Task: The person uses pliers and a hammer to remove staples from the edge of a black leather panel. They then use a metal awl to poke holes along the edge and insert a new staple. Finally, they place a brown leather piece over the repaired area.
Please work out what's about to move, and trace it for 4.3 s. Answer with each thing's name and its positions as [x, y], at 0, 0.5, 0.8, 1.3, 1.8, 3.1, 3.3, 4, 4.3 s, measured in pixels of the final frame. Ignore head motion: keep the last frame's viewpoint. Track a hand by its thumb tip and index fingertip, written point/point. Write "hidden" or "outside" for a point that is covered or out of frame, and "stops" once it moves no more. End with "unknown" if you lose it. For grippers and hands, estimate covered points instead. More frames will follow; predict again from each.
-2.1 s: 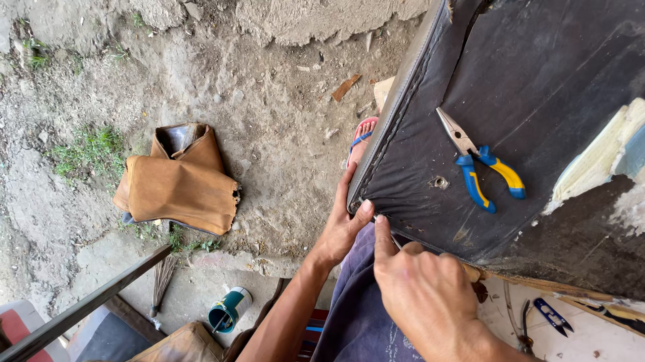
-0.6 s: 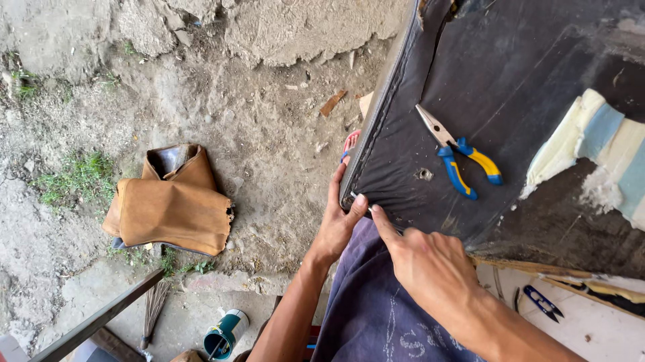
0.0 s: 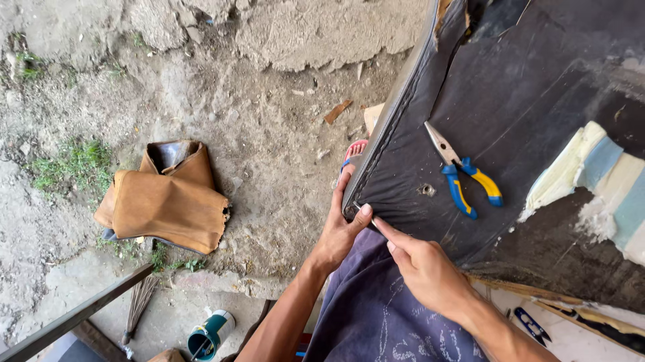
blue and yellow needle-nose pliers: [459, 167] [459, 167] [459, 167] [459, 167] [453, 168] [398, 227] [399, 244] [376, 257] [376, 258]
metal awl with white knob: [375, 222] [375, 230] [375, 231] [374, 257] [306, 233] [329, 238] stops
left hand: [371, 206]/[350, 169] [368, 204]/[347, 170] [368, 208]/[346, 174] [362, 252]/[377, 261] [305, 216]/[313, 222] [329, 218]/[336, 214] stops
right hand: [389, 239]/[375, 208] [392, 245]/[370, 225] [385, 246]/[370, 250] [391, 276]/[391, 265] [440, 192]/[456, 155] [402, 244]/[387, 231] [404, 255]/[385, 250] [377, 267]/[354, 274] [372, 265]/[354, 276]

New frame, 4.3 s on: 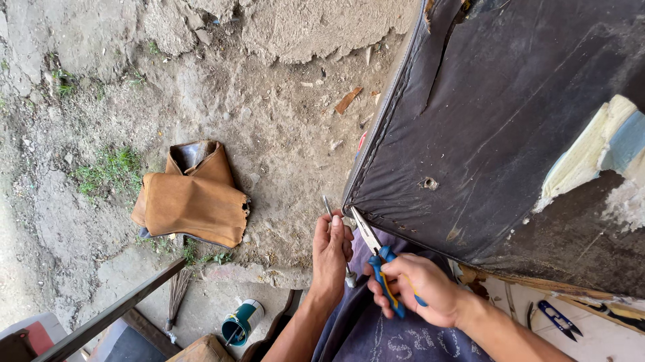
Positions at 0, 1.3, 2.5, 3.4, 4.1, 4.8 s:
blue and yellow needle-nose pliers: [381, 257] [371, 247] [385, 256] [374, 250] [367, 251] [390, 246]
metal awl with white knob: [338, 239] [333, 222] [332, 224] [333, 224] [333, 222] [339, 210]
left hand: [334, 218]/[344, 214] [331, 205]/[340, 200] [332, 206]/[340, 199] [331, 205]/[340, 199] [328, 199]/[343, 200] [341, 195]/[351, 196]
right hand: [380, 263]/[361, 274] [365, 258]/[373, 268] [381, 264]/[383, 246] [371, 262]/[356, 257] [355, 256]/[353, 245] [391, 264]/[391, 272]

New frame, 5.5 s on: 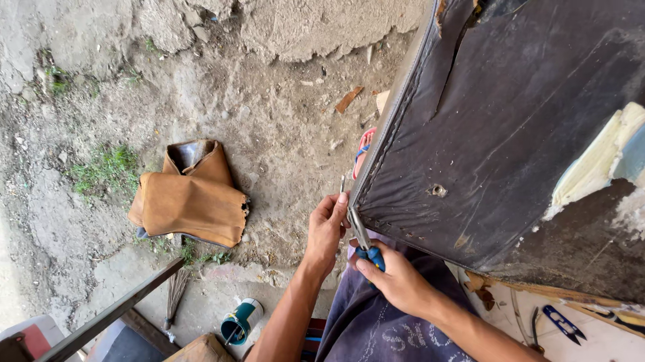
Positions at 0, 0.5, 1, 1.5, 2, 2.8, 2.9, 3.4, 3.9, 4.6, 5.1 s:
blue and yellow needle-nose pliers: [368, 251] [379, 252] [371, 258] [435, 253] [482, 221] [506, 164] [505, 153] [449, 111] [448, 100] [483, 165] [404, 266]
metal awl with white knob: [340, 213] [339, 216] [328, 220] [355, 237] [422, 227] [394, 162] [397, 161] [393, 163] [397, 164] [392, 162] [319, 158]
left hand: [344, 197]/[353, 198] [342, 198]/[352, 198] [330, 202]/[339, 197] [334, 230]/[343, 225] [399, 253]/[399, 215] [406, 159]/[403, 160] [407, 160]/[405, 159] [409, 153]/[406, 157] [413, 151]/[412, 156] [412, 142]/[413, 154] [321, 133]/[336, 141]
right hand: [358, 262]/[353, 248] [380, 251]/[357, 255] [356, 254]/[359, 244] [415, 261]/[405, 253] [455, 232]/[452, 225] [484, 204]/[502, 139] [487, 199]/[513, 122] [451, 139]/[444, 84] [461, 124]/[446, 79] [479, 200]/[459, 160] [426, 287]/[393, 258]

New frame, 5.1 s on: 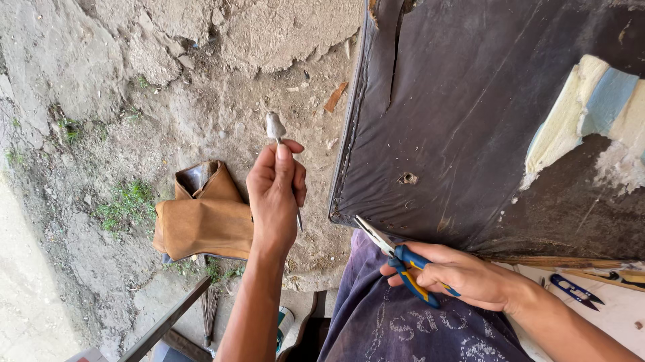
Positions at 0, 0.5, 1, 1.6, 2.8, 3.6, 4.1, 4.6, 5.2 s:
blue and yellow needle-nose pliers: [399, 257] [395, 257] [459, 251] [437, 129] [465, 212] [432, 101] [458, 162] [416, 258] [408, 261]
metal awl with white knob: [286, 171] [299, 192] [357, 197] [385, 156] [374, 162] [384, 165] [356, 276] [302, 223] [319, 219]
left hand: [283, 147]/[301, 151] [298, 180]/[311, 176] [361, 190]/[366, 187] [395, 148]/[391, 151] [383, 153]/[383, 156] [400, 146]/[384, 155] [368, 264]/[369, 262] [334, 228]/[315, 226] [350, 224]/[328, 222]
right hand: [422, 276]/[389, 251] [397, 276]/[376, 258] [461, 280]/[450, 230] [448, 149]/[437, 99] [472, 237]/[454, 201] [449, 126]/[418, 86] [455, 194]/[437, 153] [432, 275]/[401, 260] [403, 273]/[402, 263]

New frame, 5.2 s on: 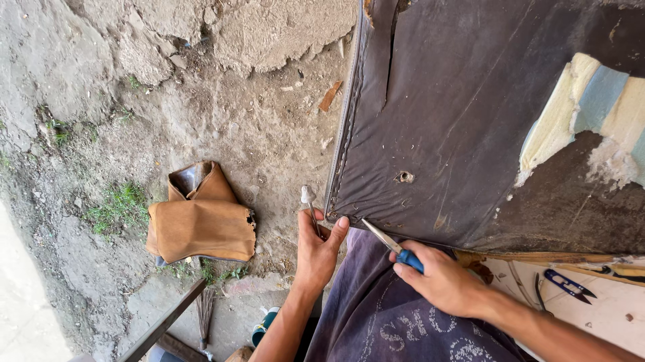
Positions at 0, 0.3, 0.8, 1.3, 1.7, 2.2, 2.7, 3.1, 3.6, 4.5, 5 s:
blue and yellow needle-nose pliers: [404, 255] [409, 260] [475, 232] [478, 218] [485, 198] [464, 92] [472, 189] [436, 262] [436, 257] [425, 267] [429, 259]
metal awl with white knob: [313, 215] [307, 210] [358, 192] [390, 167] [393, 163] [406, 162] [356, 267] [281, 206] [302, 206] stops
left hand: [345, 219]/[323, 218] [331, 214]/[318, 212] [365, 191]/[373, 185] [394, 153]/[402, 145] [402, 151]/[398, 145] [419, 148]/[415, 154] [375, 261]/[372, 263] [288, 207]/[293, 210] [318, 201]/[314, 207] stops
right hand: [399, 268]/[398, 258] [405, 271]/[397, 242] [468, 250]/[452, 227] [471, 236]/[457, 211] [475, 215]/[465, 190] [480, 126]/[460, 92] [471, 216]/[452, 193] [445, 283]/[416, 264] [447, 271]/[419, 256] [418, 273]/[410, 248] [431, 267]/[412, 262]

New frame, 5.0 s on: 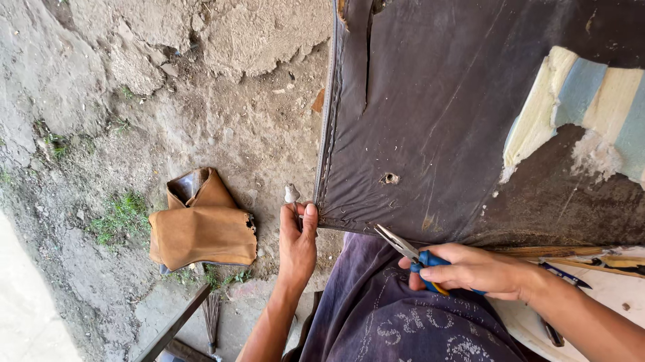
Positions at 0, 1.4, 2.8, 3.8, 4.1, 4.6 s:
blue and yellow needle-nose pliers: [421, 260] [409, 263] [413, 269] [382, 279] [394, 248] [444, 242]
metal awl with white knob: [296, 211] [295, 208] [297, 208] [248, 229] [262, 211] [257, 223]
left hand: [310, 207]/[308, 214] [309, 206]/[308, 213] [315, 204]/[310, 210] [266, 224]/[261, 227] [288, 206]/[277, 208] [282, 231]/[272, 228]
right hand: [423, 269]/[405, 264] [397, 270]/[393, 254] [405, 279]/[397, 254] [389, 302]/[365, 252] [382, 263]/[371, 214] [432, 260]/[427, 216]

